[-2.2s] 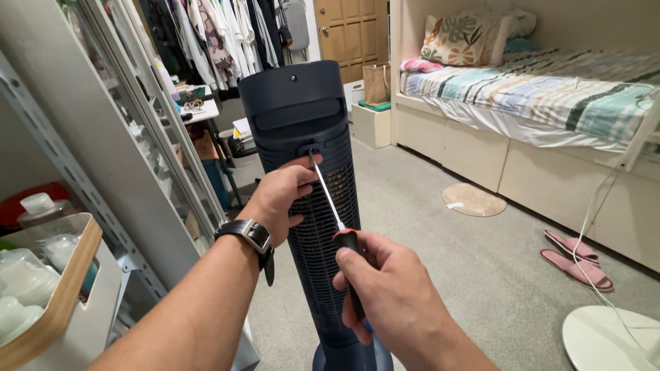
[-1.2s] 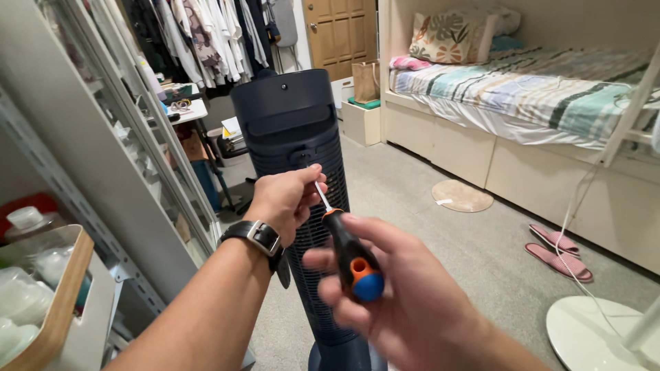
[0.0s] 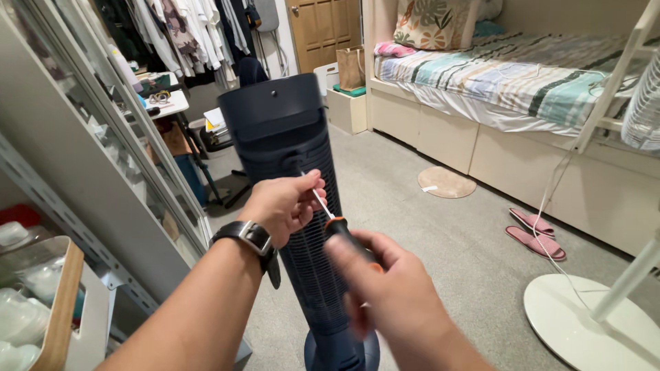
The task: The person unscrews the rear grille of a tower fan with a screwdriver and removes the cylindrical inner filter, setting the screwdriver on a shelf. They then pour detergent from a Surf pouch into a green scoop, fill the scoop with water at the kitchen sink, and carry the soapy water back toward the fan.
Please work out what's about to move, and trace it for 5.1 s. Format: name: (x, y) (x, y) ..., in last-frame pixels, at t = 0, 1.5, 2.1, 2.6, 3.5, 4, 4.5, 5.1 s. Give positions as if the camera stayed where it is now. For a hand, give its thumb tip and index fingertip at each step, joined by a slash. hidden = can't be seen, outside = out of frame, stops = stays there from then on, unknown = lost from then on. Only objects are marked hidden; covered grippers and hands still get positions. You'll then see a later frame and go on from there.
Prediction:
screwdriver with black, orange and blue handle: (337, 228) (336, 244) (341, 244) (330, 243) (325, 245) (318, 245) (333, 244) (323, 243)
left hand: (315, 172)/(318, 186) (309, 173)/(316, 183) (308, 177)/(314, 186) (304, 173)/(316, 181) (298, 172)/(312, 183) (304, 176)/(309, 189) (306, 177)/(302, 191) (303, 175)/(310, 188)
right hand: (343, 253)/(337, 254) (350, 248)/(330, 270) (342, 243)/(333, 271) (348, 251)/(327, 278) (347, 261)/(313, 276) (331, 257)/(318, 282) (333, 251)/(315, 278) (339, 254)/(327, 278)

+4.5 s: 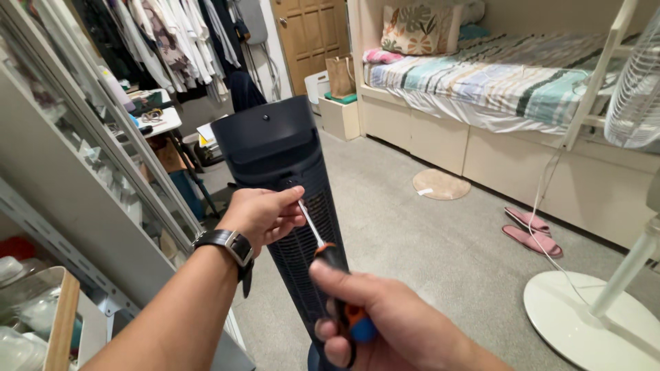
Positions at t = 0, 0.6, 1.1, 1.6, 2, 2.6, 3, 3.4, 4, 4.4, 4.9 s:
screwdriver with black, orange and blue handle: (328, 255) (319, 254) (324, 259) (320, 257) (326, 270) (336, 280) (344, 286) (362, 282) (386, 270) (412, 273) (407, 302)
small metal screw: hidden hidden hidden hidden hidden (292, 189) (296, 193) (296, 197) (296, 202) (310, 228) (329, 267)
left hand: (299, 189)/(296, 202) (296, 186)/(303, 199) (297, 189)/(299, 204) (297, 185)/(305, 198) (298, 191)/(305, 199) (287, 193)/(294, 193) (289, 190)/(295, 192) (291, 192)/(297, 195) (290, 209)/(298, 211) (309, 229)/(318, 237) (331, 271)/(341, 271)
right hand: (328, 262)/(312, 290) (335, 264)/(324, 289) (310, 254)/(304, 285) (331, 252)/(305, 283) (339, 267)/(317, 294) (339, 291)/(336, 306) (347, 299)/(349, 309) (365, 297)/(366, 303) (387, 281)/(390, 289) (400, 273)/(408, 298) (395, 293)/(395, 314)

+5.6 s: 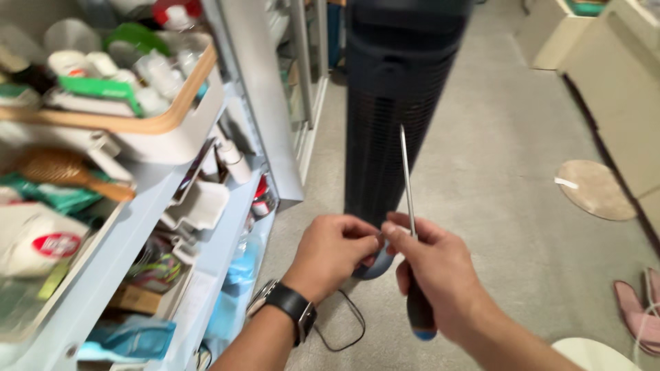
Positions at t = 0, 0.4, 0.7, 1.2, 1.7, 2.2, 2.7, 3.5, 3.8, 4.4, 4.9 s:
screwdriver with black, orange and blue handle: (414, 237) (378, 258) (383, 283) (329, 256) (287, 258) (270, 236) (281, 243) (293, 245) (288, 243) (263, 250) (214, 247)
left hand: (378, 238)/(378, 239) (343, 274)/(343, 270) (351, 300)/(348, 300) (311, 273)/(312, 270) (240, 263)/(236, 257) (211, 243)/(211, 241) (206, 238)/(207, 237) (211, 244)/(207, 243) (219, 248)/(217, 248) (260, 273)/(251, 267) (215, 268)/(207, 268)
right hand: (387, 228)/(385, 228) (349, 261)/(351, 268) (351, 289)/(356, 296) (317, 264)/(315, 274) (279, 270)/(275, 275) (260, 247)/(260, 255) (268, 249)/(269, 255) (277, 251)/(279, 259) (273, 252)/(275, 261) (255, 253)/(253, 255) (220, 252)/(215, 242)

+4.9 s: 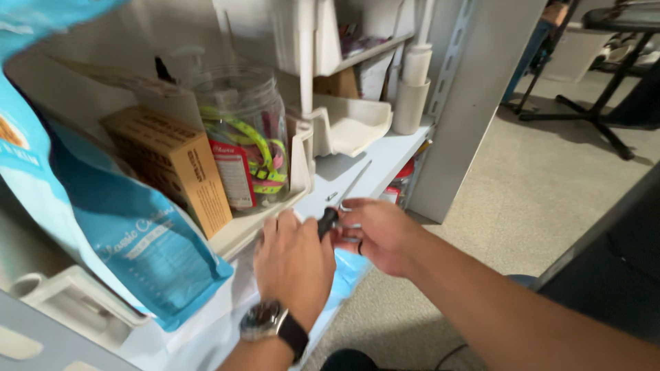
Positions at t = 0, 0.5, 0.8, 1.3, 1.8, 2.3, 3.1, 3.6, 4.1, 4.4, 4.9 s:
screwdriver with black, orange and blue handle: (330, 214) (334, 204) (329, 203) (325, 193) stops
left hand: (330, 235)/(316, 230) (344, 228)/(327, 208) (339, 240)/(320, 208) (377, 236)/(357, 201) (626, 269)/(618, 268) (620, 267)/(603, 262) outside outside outside outside unknown
right hand: (342, 219)/(336, 204) (352, 212)/(349, 200) (367, 221)/(365, 208) (449, 251)/(445, 241) outside outside outside unknown

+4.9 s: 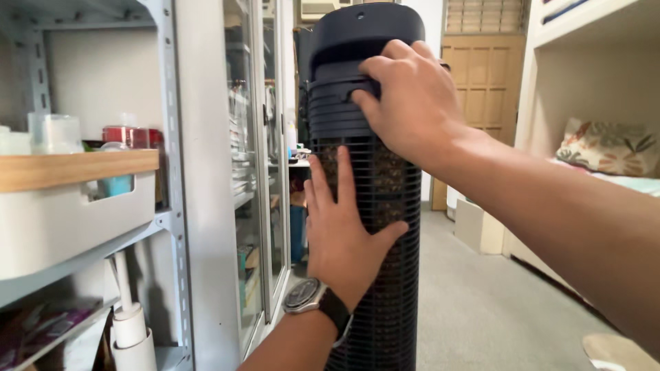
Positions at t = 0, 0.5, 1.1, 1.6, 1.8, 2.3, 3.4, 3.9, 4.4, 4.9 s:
curved dark blue slatted fan grille: (369, 232) (369, 232) (379, 225) (377, 230) (380, 232) (384, 210) outside outside outside outside
left hand: (403, 231)/(337, 142) (412, 228)/(344, 140) (424, 230)/(343, 147) (425, 237)/(317, 153) (429, 248)/(314, 158) (435, 239)/(300, 129) outside outside outside outside
right hand: (360, 95)/(366, 73) (369, 91)/(371, 83) (380, 79)/(384, 70) (377, 80)/(383, 67) (380, 82)/(389, 70) (401, 19)/(404, 16) (364, 328)/(374, 313) outside outside outside

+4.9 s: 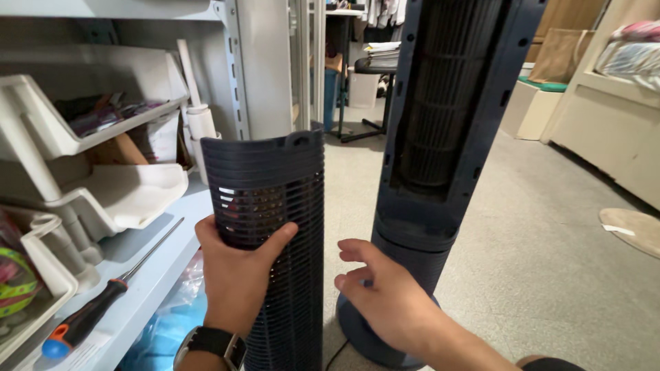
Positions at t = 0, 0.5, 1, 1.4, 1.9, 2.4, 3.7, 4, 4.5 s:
curved dark blue slatted fan grille: (273, 258) (234, 266) (195, 281) (169, 291) (155, 298) (146, 278) stops
left hand: (291, 226)/(233, 217) (250, 234)/(188, 234) (203, 254)/(133, 266) (172, 264)/(102, 276) (159, 277)/(79, 289) (160, 309)/(51, 312) unknown
right hand: (335, 277)/(339, 250) (291, 293)/(287, 258) (266, 315)/(260, 275) (226, 309)/(218, 270) (218, 318)/(214, 276) (238, 314)/(236, 277) outside unknown

